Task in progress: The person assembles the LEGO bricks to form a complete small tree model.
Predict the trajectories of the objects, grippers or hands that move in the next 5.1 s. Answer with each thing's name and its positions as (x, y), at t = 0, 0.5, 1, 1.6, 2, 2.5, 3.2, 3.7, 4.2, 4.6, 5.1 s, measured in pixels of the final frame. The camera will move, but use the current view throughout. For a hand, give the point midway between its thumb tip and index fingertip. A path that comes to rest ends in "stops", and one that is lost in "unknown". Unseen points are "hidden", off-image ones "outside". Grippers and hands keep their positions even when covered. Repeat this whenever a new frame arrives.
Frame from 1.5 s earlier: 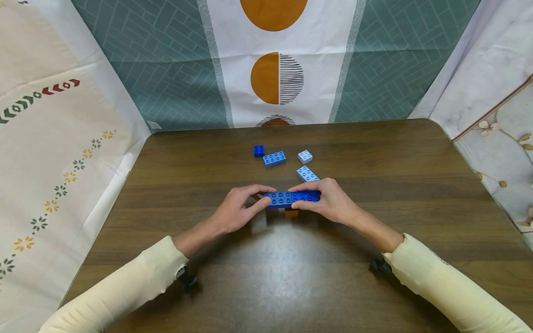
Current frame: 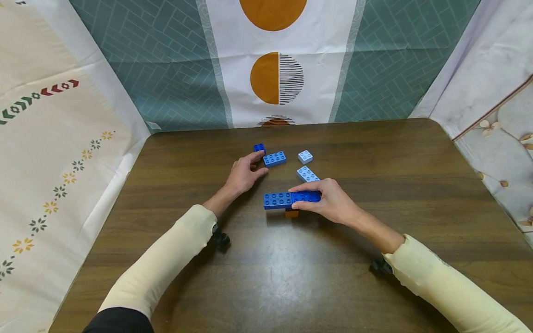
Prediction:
medium blue 2x4 brick: (274, 159) (274, 159) (275, 159) (273, 163) (272, 167) (273, 175) (276, 192) (282, 195) stops
left hand: (263, 160) (264, 160) (265, 160) (262, 164) (261, 168) (260, 176) (263, 192) (269, 196) stops

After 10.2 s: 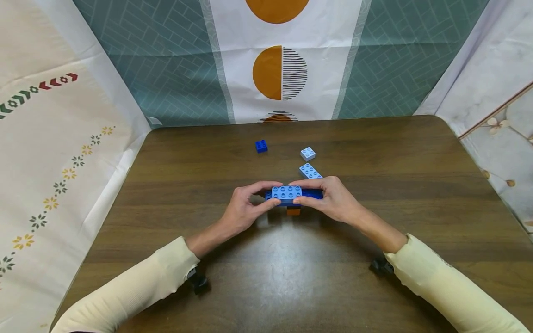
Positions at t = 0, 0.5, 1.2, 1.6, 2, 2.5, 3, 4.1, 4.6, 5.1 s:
pale blue 2x2 brick: (308, 154) (308, 154) (308, 154) (308, 154) (308, 154) (308, 154) (307, 154) (307, 159) (313, 176) (313, 192)
right hand: (290, 194) (289, 194) (291, 194) (303, 166) (320, 140) (312, 145) (305, 151) (307, 157) (309, 175) (309, 193)

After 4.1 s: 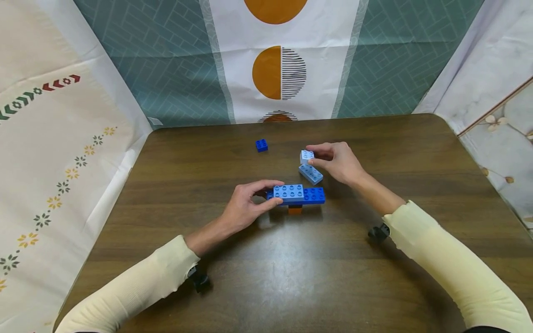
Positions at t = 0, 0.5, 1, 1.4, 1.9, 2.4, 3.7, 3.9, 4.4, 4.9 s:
pale blue 2x2 brick: (306, 157) (312, 174) (312, 189) (311, 191) stops
right hand: (306, 155) (308, 173) (309, 190) (308, 193) (306, 194) (301, 193) (301, 190) (307, 170) (309, 166) (308, 170)

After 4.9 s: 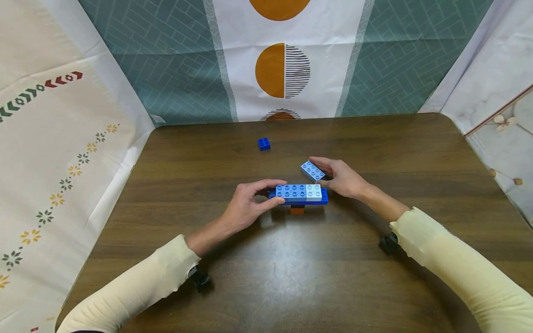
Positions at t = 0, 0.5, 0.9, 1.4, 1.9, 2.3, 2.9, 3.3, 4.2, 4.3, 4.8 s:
light blue 2x4 brick: (312, 171) (309, 170) (305, 165) (302, 175) (300, 186) stops
right hand: (311, 170) (313, 168) (311, 165) (311, 173) (307, 185) (307, 187) stops

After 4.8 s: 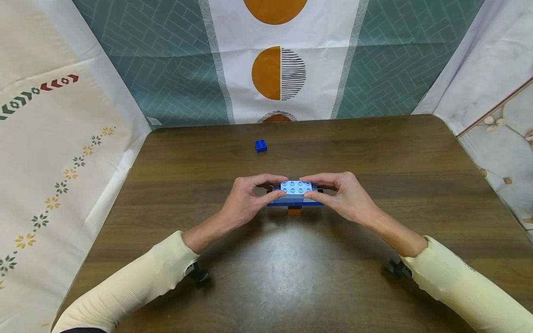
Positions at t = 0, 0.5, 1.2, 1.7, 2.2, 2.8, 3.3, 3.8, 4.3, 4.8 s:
dark blue 2x2 brick: (261, 145) (261, 145) (261, 145) (261, 145) (261, 145) (262, 145) (269, 144) (288, 166) (295, 182) (295, 185)
left hand: (284, 188) (283, 189) (283, 189) (273, 161) (255, 139) (257, 142) (264, 142) (282, 164) (290, 182) (291, 185)

